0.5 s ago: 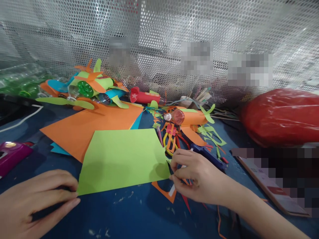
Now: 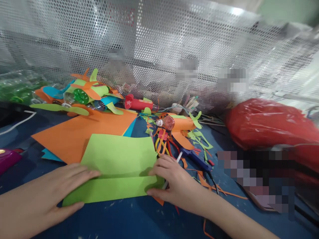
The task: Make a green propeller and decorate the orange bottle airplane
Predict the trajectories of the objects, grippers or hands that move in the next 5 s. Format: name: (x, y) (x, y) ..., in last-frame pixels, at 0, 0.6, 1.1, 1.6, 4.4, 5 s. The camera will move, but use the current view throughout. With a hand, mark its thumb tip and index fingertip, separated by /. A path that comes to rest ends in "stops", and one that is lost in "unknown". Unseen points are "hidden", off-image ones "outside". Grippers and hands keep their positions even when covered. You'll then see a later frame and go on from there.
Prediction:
light green paper sheet: (119, 169) (135, 128) (150, 133) (155, 131) (132, 115) (133, 117)
scissors with yellow and red handles: (161, 143) (161, 143) hidden hidden (175, 132) (182, 132)
left hand: (83, 193)/(99, 173) (122, 106)/(118, 89) (126, 96)/(129, 104) (146, 128)/(144, 123) (124, 115)/(126, 117) (126, 117)/(129, 117)
right hand: (148, 191)/(147, 178) (176, 146)/(176, 145) (190, 135)/(190, 135) (187, 136)/(189, 139) (177, 145)/(180, 138) (178, 132)/(184, 137)

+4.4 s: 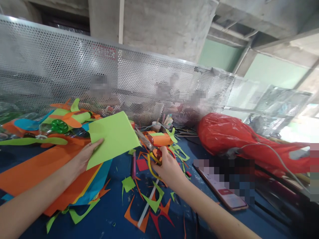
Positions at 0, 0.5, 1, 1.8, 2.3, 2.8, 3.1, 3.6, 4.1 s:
light green paper sheet: (113, 138) (113, 140) (114, 139) (126, 153) (129, 148) (103, 117) (114, 125) stops
scissors with yellow and red handles: (151, 150) (156, 149) (156, 147) (166, 147) (163, 149) (159, 155) (155, 160) stops
left hand: (105, 139)/(107, 140) (107, 141)/(110, 141) (106, 141)/(109, 141) (114, 148)/(117, 148) (117, 147)/(117, 149) (93, 124)/(95, 124) (103, 128)/(105, 128) stops
right hand: (154, 162)/(156, 155) (152, 149)/(158, 153) (149, 158)/(155, 152) (150, 154)/(159, 153) (155, 152)/(161, 150) unknown

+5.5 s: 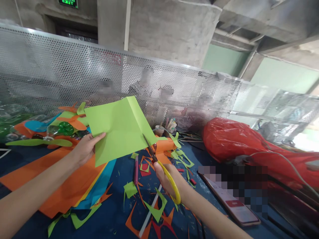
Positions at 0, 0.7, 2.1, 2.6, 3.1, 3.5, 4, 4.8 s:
light green paper sheet: (119, 129) (124, 134) (128, 135) (126, 136) (126, 139) (127, 142) (128, 143) (121, 157)
left hand: (107, 133)/(110, 132) (109, 136)/(113, 135) (112, 137)/(116, 136) (112, 136)/(115, 135) (113, 139)/(116, 138) (116, 140)/(118, 139) (116, 142)/(119, 142) (90, 128)/(108, 141)
right hand: (151, 162)/(162, 179) (155, 159)/(155, 186) (155, 159)/(162, 178) unknown

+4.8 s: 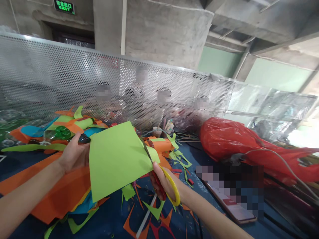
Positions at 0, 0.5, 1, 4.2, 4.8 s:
light green paper sheet: (119, 159) (101, 177) (105, 182) (100, 189) (101, 191)
scissors with yellow and red handles: (158, 169) (151, 177) (147, 185) (144, 183) (146, 182)
left hand: (87, 131)/(105, 143) (82, 130)/(90, 145) (100, 137)/(100, 135) (110, 137)/(114, 134) (113, 138)/(118, 135)
right hand: (151, 160)/(157, 184) (146, 177)/(155, 193) (141, 191)/(148, 196) (141, 193)/(132, 190) (142, 185)/(130, 173)

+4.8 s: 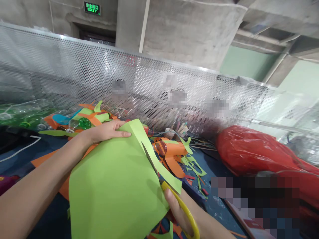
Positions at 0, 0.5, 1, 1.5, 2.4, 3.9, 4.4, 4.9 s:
light green paper sheet: (119, 184) (119, 185) (118, 184) (119, 185) (119, 185) (118, 192) (118, 191) (117, 195)
left hand: (132, 135)/(136, 133) (131, 135)/(135, 134) (131, 135)/(135, 135) (137, 141)/(140, 138) (136, 140)/(139, 138) (142, 144)/(148, 141) (141, 144)/(148, 140) (146, 150)/(152, 147)
right hand: (161, 187)/(146, 172) (161, 189)/(149, 163) (159, 190)/(148, 166) (157, 194)/(146, 177) (157, 189)/(152, 181) unknown

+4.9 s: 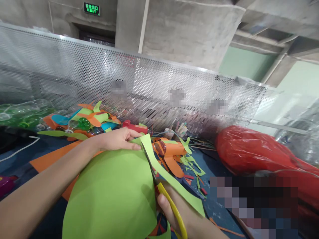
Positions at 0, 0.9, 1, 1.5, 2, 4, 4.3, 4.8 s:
left hand: (144, 150)/(150, 146) (143, 154)/(152, 140) (143, 154)/(152, 141) (143, 155)/(152, 139) (142, 156)/(153, 139) (143, 162)/(155, 143) (142, 164)/(156, 145) (142, 164)/(156, 145)
right hand: (158, 195)/(141, 187) (158, 189)/(143, 187) stops

